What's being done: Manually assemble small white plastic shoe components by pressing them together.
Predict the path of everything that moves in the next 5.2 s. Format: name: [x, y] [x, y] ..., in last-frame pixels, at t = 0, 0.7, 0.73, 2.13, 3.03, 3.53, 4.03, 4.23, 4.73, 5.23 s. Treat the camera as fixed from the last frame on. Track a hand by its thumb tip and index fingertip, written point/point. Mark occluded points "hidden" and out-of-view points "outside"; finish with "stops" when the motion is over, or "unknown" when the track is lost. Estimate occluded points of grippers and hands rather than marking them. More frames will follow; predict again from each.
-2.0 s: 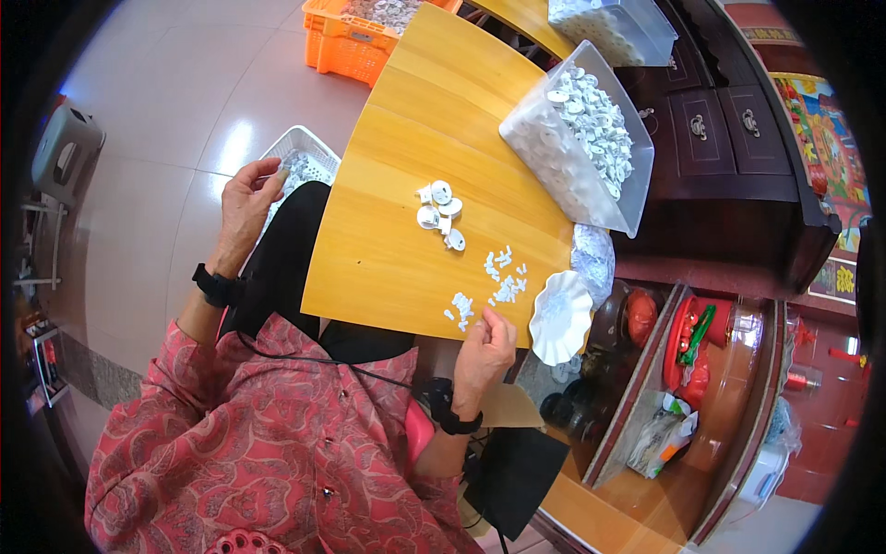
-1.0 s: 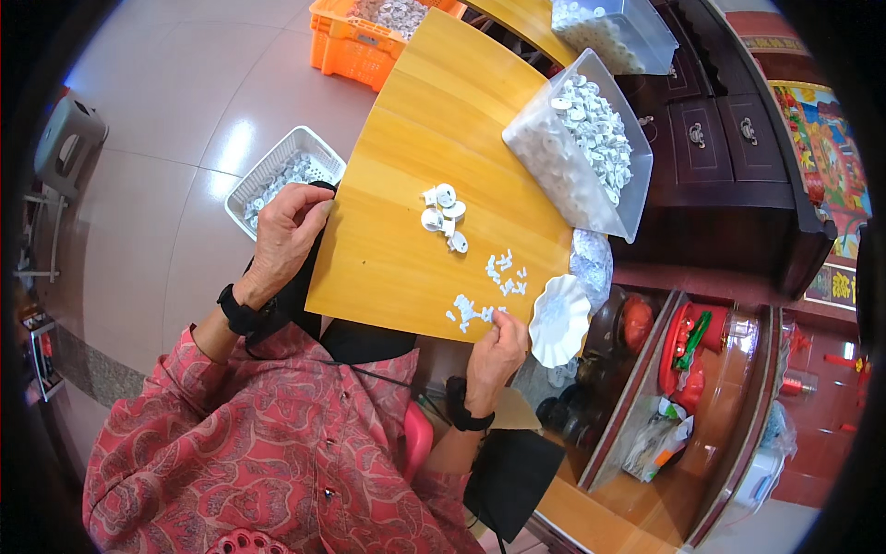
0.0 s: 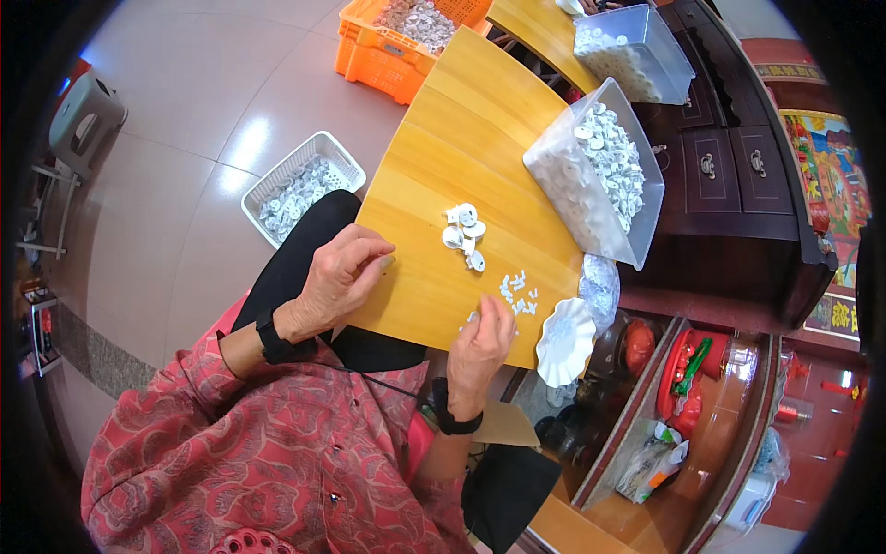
white plastic disc component: [475, 260] [406, 289] [403, 290] [403, 292] [405, 295] [406, 298] [414, 307] stops
small white plastic pin: hidden [463, 331] [463, 331] [445, 330] [452, 333] [443, 327] [436, 316] [434, 317] [434, 319] [425, 318]
left hand: [381, 257]/[385, 248] [405, 296]/[409, 283] [405, 295]/[410, 284] [405, 289]/[411, 288] [405, 289]/[412, 287] [404, 289]/[417, 286] [404, 295]/[423, 293] [405, 299]/[422, 295] stops
right hand: [479, 321]/[485, 298] [419, 303]/[426, 304] [411, 305]/[419, 306] [444, 352]/[454, 335] [456, 336]/[457, 335] [450, 329]/[449, 326] [444, 321]/[443, 315] [442, 321]/[443, 311] [438, 325]/[442, 317] [433, 325]/[446, 318]

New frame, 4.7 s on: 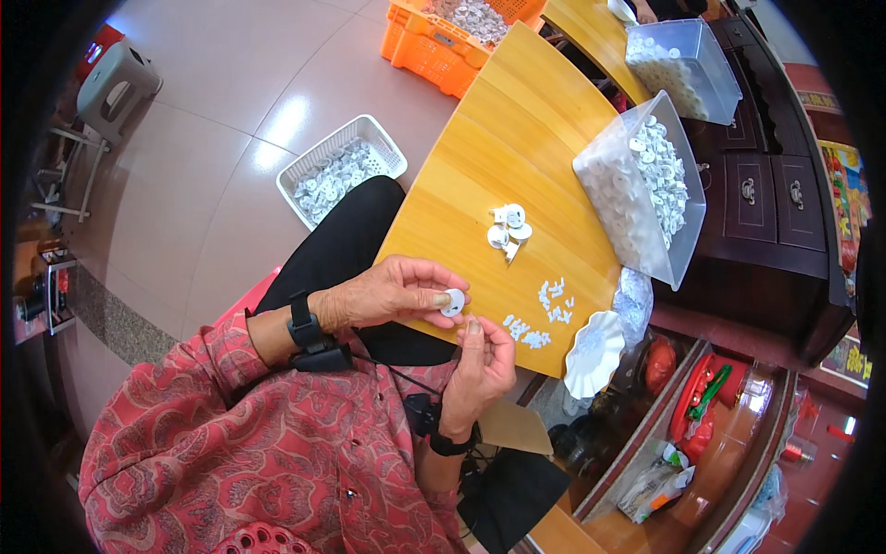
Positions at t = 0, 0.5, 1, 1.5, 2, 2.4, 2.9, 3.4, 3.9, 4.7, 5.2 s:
white plastic disc component: [453, 302] [454, 303] [455, 306] [454, 309] [453, 312] [452, 311] [451, 307] [449, 307] [450, 307] [442, 270] hidden
left hand: [445, 296]/[465, 288] [445, 303]/[466, 292] [445, 307]/[465, 293] [444, 308]/[465, 296] [445, 309]/[462, 298] [445, 315]/[463, 302] [443, 311]/[459, 300] [445, 313]/[460, 304] [447, 311]/[461, 302] [435, 270]/[447, 261] [328, 156]/[327, 154]
right hand: [474, 326]/[479, 319] [470, 325]/[483, 320] [468, 323]/[481, 320] [464, 322]/[476, 321] [463, 322]/[476, 322] [460, 321]/[472, 323] [461, 320]/[476, 316] [458, 319]/[473, 320] [455, 317]/[467, 321] [491, 326]/[498, 326] [504, 361]/[508, 359]

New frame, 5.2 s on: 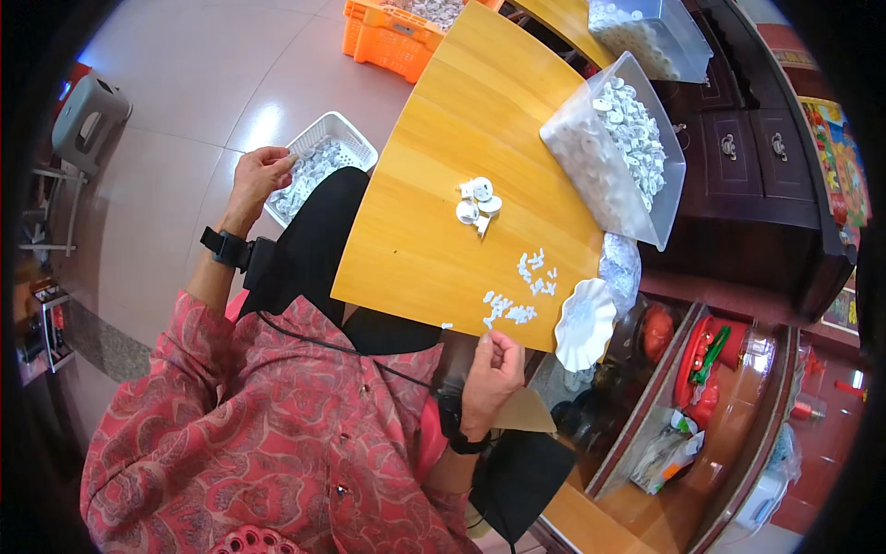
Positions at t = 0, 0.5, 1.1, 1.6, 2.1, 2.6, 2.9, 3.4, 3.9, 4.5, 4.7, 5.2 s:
white plastic disc component: [465, 190] [465, 190] [465, 187] [441, 231] [420, 268] [418, 281] [418, 282] [416, 284] [413, 281] [417, 281] [415, 277] [396, 251]
small white plastic pin: [447, 325] [443, 327] [445, 316] [446, 306] [437, 294] [425, 293] [423, 294] hidden hidden hidden hidden hidden
left hand: [292, 156]/[292, 154] [345, 170]/[341, 158] [456, 213]/[469, 199] [437, 238]/[447, 230] [413, 281]/[431, 247] [410, 291]/[431, 265] [410, 291]/[430, 267] [408, 294]/[428, 273] [407, 292]/[427, 272] [410, 290]/[428, 272] [408, 285]/[425, 269] [389, 254]/[405, 237]
right hand: [490, 339]/[494, 337] [444, 331]/[450, 326] [444, 321]/[451, 317] [441, 310]/[449, 305] [443, 299]/[448, 291] [432, 297]/[436, 295] [427, 298]/[434, 296] [422, 299]/[431, 298] stops

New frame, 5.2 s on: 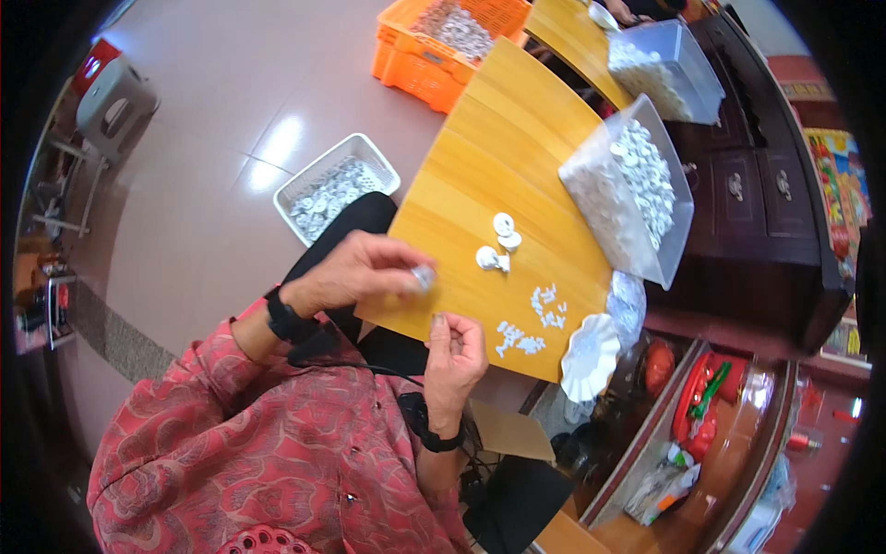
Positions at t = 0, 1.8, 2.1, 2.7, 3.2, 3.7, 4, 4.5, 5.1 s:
white plastic disc component: [486, 258] [485, 253] [469, 280] [445, 296] [441, 306] [442, 310] [440, 312] [434, 312] [434, 305]
small white plastic pin: hidden [470, 328] [463, 330] [453, 326] [443, 321] [443, 323] [441, 322] [439, 319] [437, 316]
left hand: [414, 280]/[429, 264] [479, 264]/[481, 249] [462, 291]/[464, 272] [428, 289]/[452, 280] [427, 305]/[448, 293] [429, 313]/[450, 299] [429, 319]/[449, 301] [427, 327]/[448, 310] [426, 314]/[445, 297]
right hand: [442, 320]/[444, 322] [467, 347]/[479, 331] [458, 357]/[471, 333] [462, 349]/[467, 350] [445, 327]/[453, 330] [446, 326]/[455, 329] [442, 325]/[453, 329] [438, 324]/[450, 326] [439, 322]/[445, 326]

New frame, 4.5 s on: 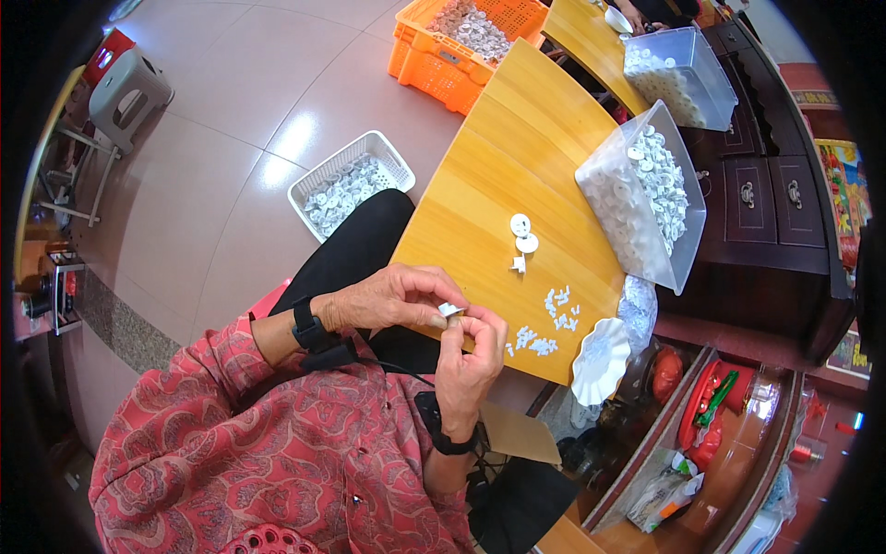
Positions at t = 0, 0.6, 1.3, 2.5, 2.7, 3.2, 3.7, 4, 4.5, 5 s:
white plastic disc component: [450, 310] [450, 303] [449, 307] [351, 177] hidden hidden hidden hidden hidden hidden
white plastic disc component: [519, 263] [519, 263] [519, 263] [519, 263] [519, 261] [451, 269] [441, 285] stops
left hand: [442, 325]/[463, 308] [441, 311]/[461, 296] [446, 320]/[462, 304] [352, 180]/[350, 176] [350, 180]/[345, 178] [427, 264]/[440, 241] [439, 282]/[449, 277] stops
right hand: [453, 322]/[465, 325] [454, 321]/[460, 325] [455, 319]/[462, 320] [509, 297]/[524, 275] [507, 294]/[521, 271] [445, 309]/[454, 283] [490, 338]/[505, 324] [486, 340]/[501, 324] [459, 334]/[489, 324] [443, 345]/[452, 337]

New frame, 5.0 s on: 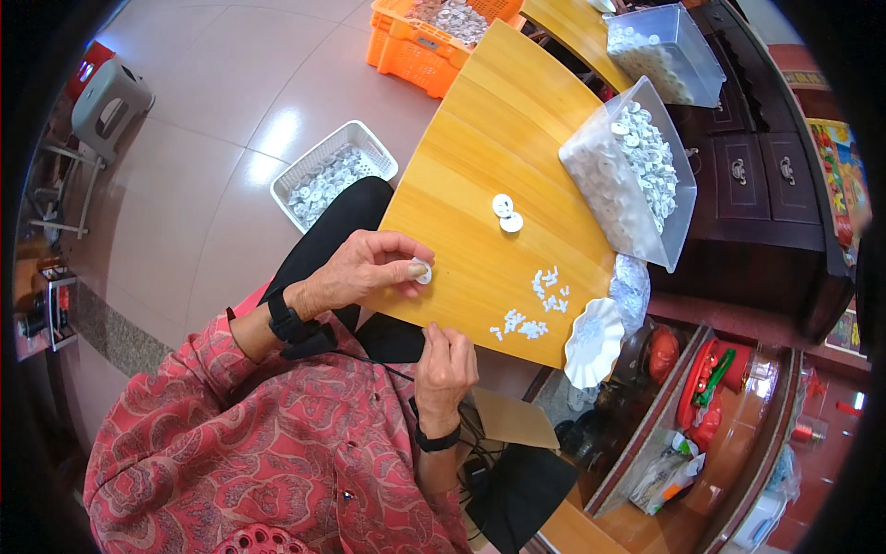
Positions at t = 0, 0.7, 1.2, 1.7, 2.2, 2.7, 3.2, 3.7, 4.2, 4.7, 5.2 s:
white plastic disc component: [422, 271] [422, 277] [431, 293] [431, 296] [430, 298] [429, 301] [427, 300] [429, 298] [428, 301] [426, 297] [343, 177]
left hand: [418, 267]/[430, 260] [418, 274]/[433, 264] [423, 299]/[442, 278] [422, 303]/[443, 277] [424, 297]/[442, 286] [424, 295]/[442, 288] [425, 299]/[442, 295] [425, 297]/[442, 291] [425, 301]/[442, 295] [423, 299]/[440, 293] [340, 169]/[345, 169]
right hand: [429, 333]/[438, 324] [458, 313]/[459, 309] [447, 312]/[449, 310] [439, 311]/[446, 313] [439, 310]/[447, 311] [438, 312]/[448, 313] [435, 311]/[446, 313] [436, 310]/[443, 312] [433, 308]/[440, 311] [435, 306]/[437, 312] [502, 342]/[504, 343]

